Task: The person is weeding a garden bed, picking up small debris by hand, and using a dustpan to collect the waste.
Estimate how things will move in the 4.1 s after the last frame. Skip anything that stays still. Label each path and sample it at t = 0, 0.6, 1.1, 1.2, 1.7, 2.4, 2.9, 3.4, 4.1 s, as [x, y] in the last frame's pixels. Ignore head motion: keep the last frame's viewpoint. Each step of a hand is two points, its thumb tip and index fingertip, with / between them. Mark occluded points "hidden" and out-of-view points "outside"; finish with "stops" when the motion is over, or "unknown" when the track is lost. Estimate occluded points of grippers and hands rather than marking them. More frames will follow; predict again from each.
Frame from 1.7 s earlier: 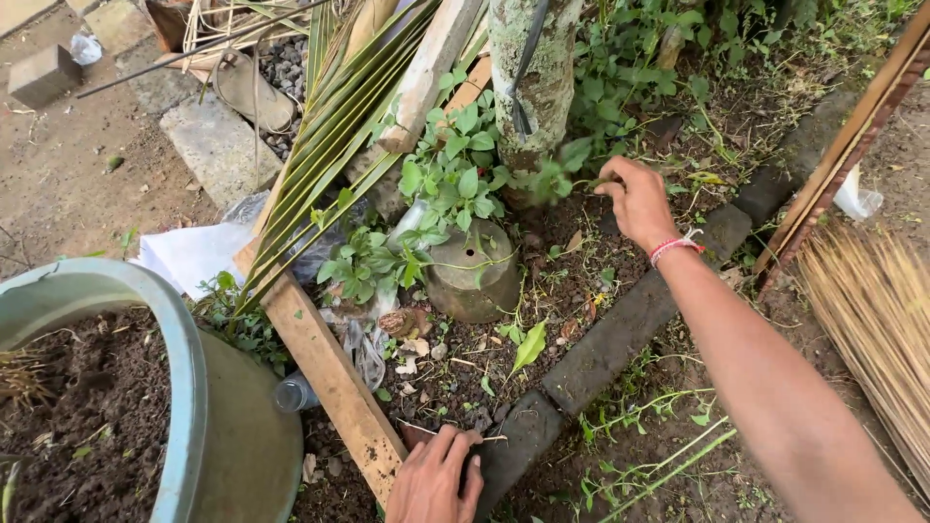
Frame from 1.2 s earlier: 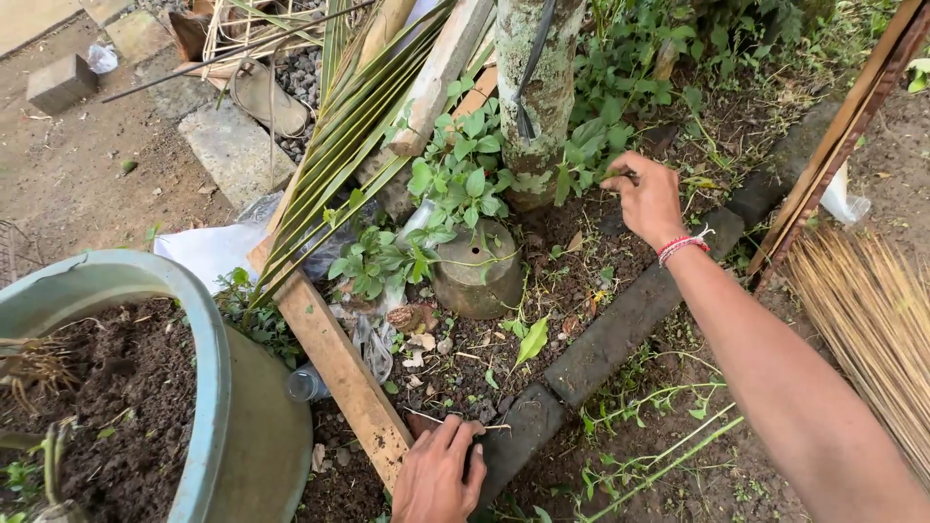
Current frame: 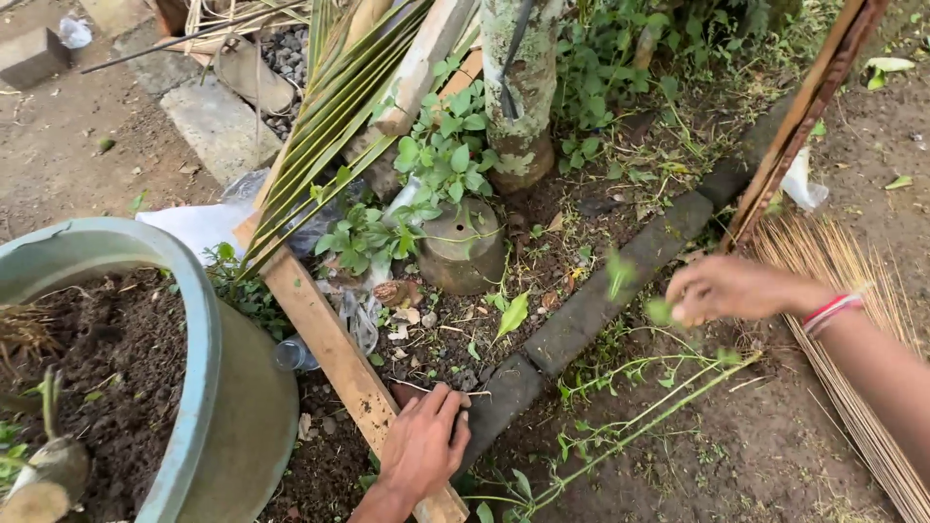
broad-leaved weed sprig: [639, 293] [593, 364] stops
small thin weed seedling: hidden hidden hidden hidden hidden [537, 224] [585, 229] [545, 313] [581, 396]
left hand: [464, 417]/[467, 406] [463, 417]/[466, 409] [468, 417]/[467, 409] [468, 417]/[467, 408] [467, 416]/[467, 406] [464, 418]/[467, 409] [465, 416]/[468, 407] [463, 421]/[464, 420] [478, 463]/[486, 466]
right hand: [680, 309]/[671, 316] [568, 239]/[574, 233] [577, 238]/[575, 230] [579, 232]/[578, 241] [557, 236]/[551, 225] [535, 208]/[533, 216] [570, 232]/[561, 230] [558, 290]/[542, 296] [663, 355]/[599, 352]

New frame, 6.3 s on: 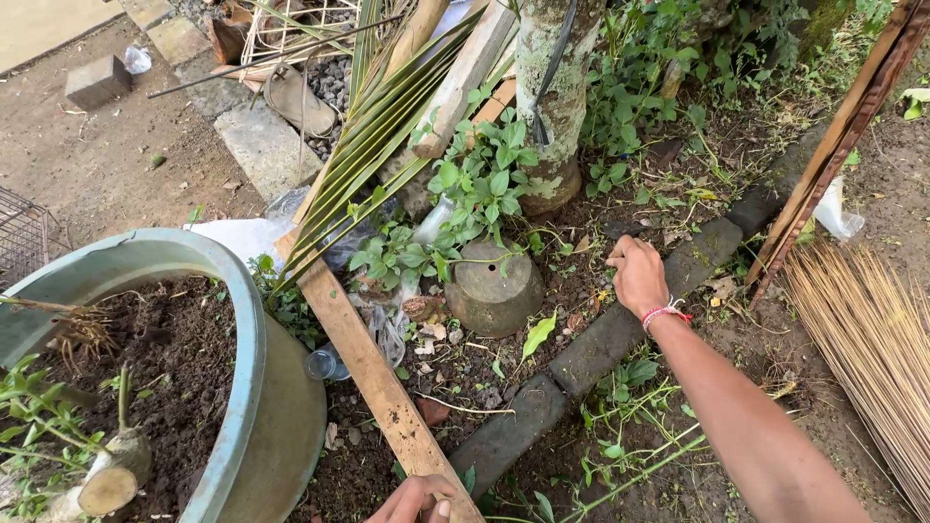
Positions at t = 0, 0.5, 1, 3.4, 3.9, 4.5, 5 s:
right hand: [626, 262]/[614, 262] [628, 269]/[615, 263] [625, 253]/[623, 259] [563, 259]/[549, 245] [659, 218]/[646, 214] [625, 293]/[618, 280] [572, 239]/[574, 234]

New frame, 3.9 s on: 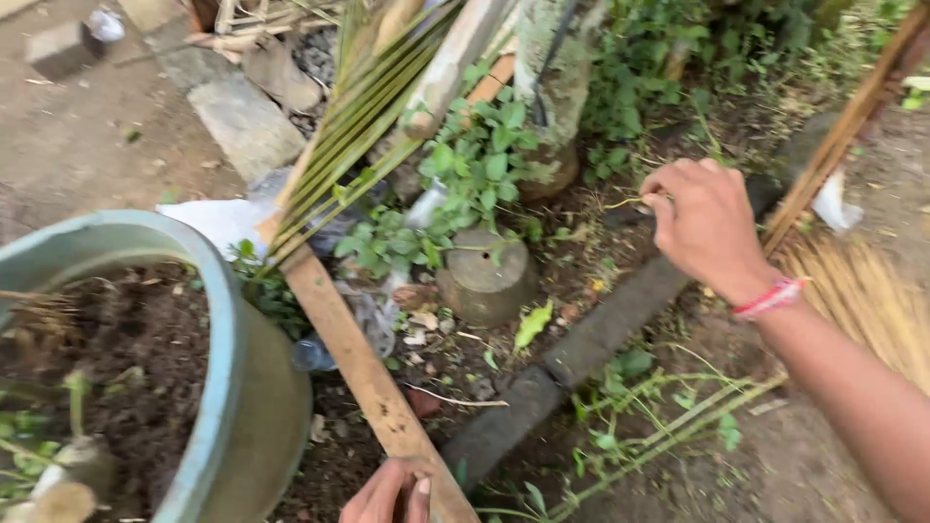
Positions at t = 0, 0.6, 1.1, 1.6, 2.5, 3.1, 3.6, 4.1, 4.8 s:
tiny green weed stem: hidden hidden [567, 219] [551, 217] [575, 221] [582, 257] [612, 244] hidden hidden
left hand: [426, 465]/[440, 481] [460, 479]/[471, 478] [450, 476]/[463, 477] [449, 474]/[461, 472] [430, 492]/[440, 486] [429, 493]/[434, 487] [413, 464]/[434, 476] [434, 471]/[440, 464] [448, 485]/[434, 488]
right hand: [653, 202]/[640, 199] [615, 281]/[609, 267] [562, 224]/[564, 219] [556, 222]/[548, 219] [597, 217]/[583, 220] [603, 252]/[584, 248] [637, 226]/[615, 229] [620, 321]/[610, 310] [587, 244]/[587, 237]

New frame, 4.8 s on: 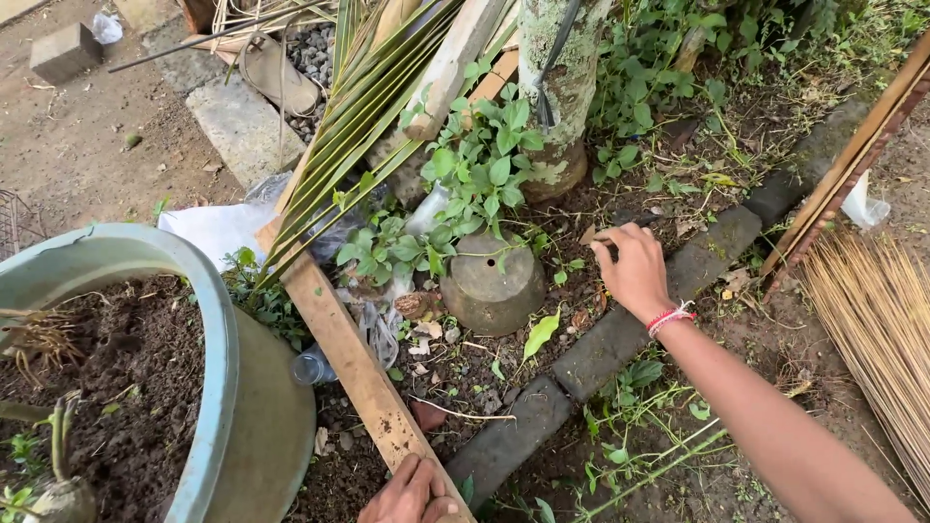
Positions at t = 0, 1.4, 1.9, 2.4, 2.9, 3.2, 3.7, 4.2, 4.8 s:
large leafy vine clump: [488, 163] [510, 157] [504, 174] [605, 224] [612, 267] [649, 376] [657, 439] stops
long-stemmed leafy sprig: hidden hidden hidden hidden hidden hidden [609, 200] [609, 200] [573, 172]
left hand: [451, 494]/[436, 497] [449, 470]/[439, 498] [439, 480]/[433, 494] [439, 496]/[432, 463] [445, 491]/[429, 491] [454, 484]/[433, 487] [446, 485]/[432, 489] [449, 480]/[431, 484] [456, 479]/[432, 481]
right hand: [594, 244]/[595, 237] [539, 222]/[514, 201] [541, 229]/[525, 225] [648, 282]/[644, 286] [654, 276]/[658, 241] [744, 395]/[688, 370] [755, 377]/[700, 373] [581, 264]/[567, 224] [597, 209]/[588, 220]

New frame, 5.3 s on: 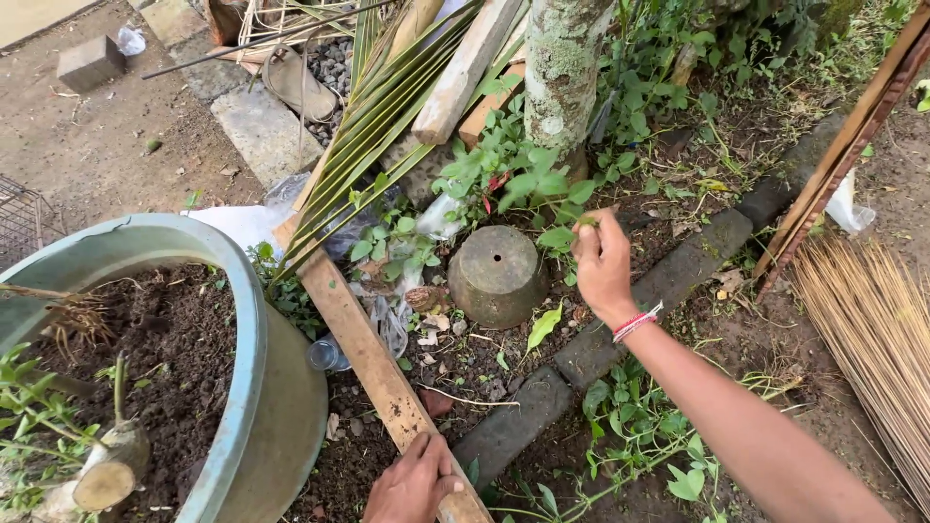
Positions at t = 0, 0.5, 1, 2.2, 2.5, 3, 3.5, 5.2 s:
long-stemmed leafy sprig: [557, 200] [557, 198] [606, 256] [618, 394] hidden hidden hidden hidden
thin trailing vine stem: [603, 302] [603, 302] [603, 302] [603, 302] [603, 302] [583, 267] [581, 263] [579, 210]
right hand: [584, 227]/[574, 231] [592, 232]/[581, 234] [643, 291]/[633, 300] [631, 406]/[626, 387] [584, 284]/[596, 273] [602, 286]/[599, 309] [588, 293]/[584, 308] [518, 214]/[526, 211]

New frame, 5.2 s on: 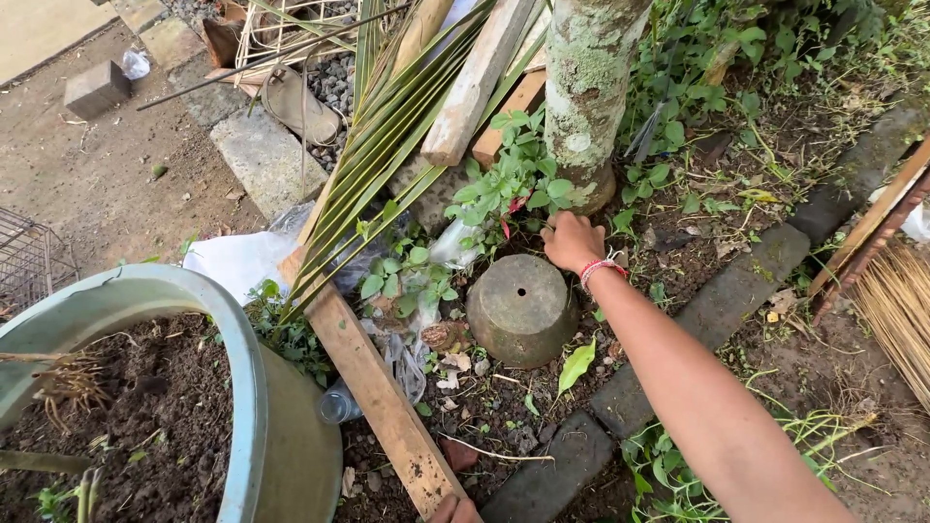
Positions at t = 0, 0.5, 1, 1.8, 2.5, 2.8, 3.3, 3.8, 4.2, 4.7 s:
thin trailing vine stem: [610, 230] [621, 241] [629, 271] outside hidden hidden hidden hidden hidden hidden
right hand: [540, 232]/[549, 227] [555, 239]/[564, 236] [584, 267]/[573, 277] [658, 323]/[659, 344] [646, 276]/[639, 270] [596, 253]/[601, 238] [569, 259]/[566, 263] [575, 247]/[565, 253] [589, 244]/[563, 243] [570, 257]/[543, 259]

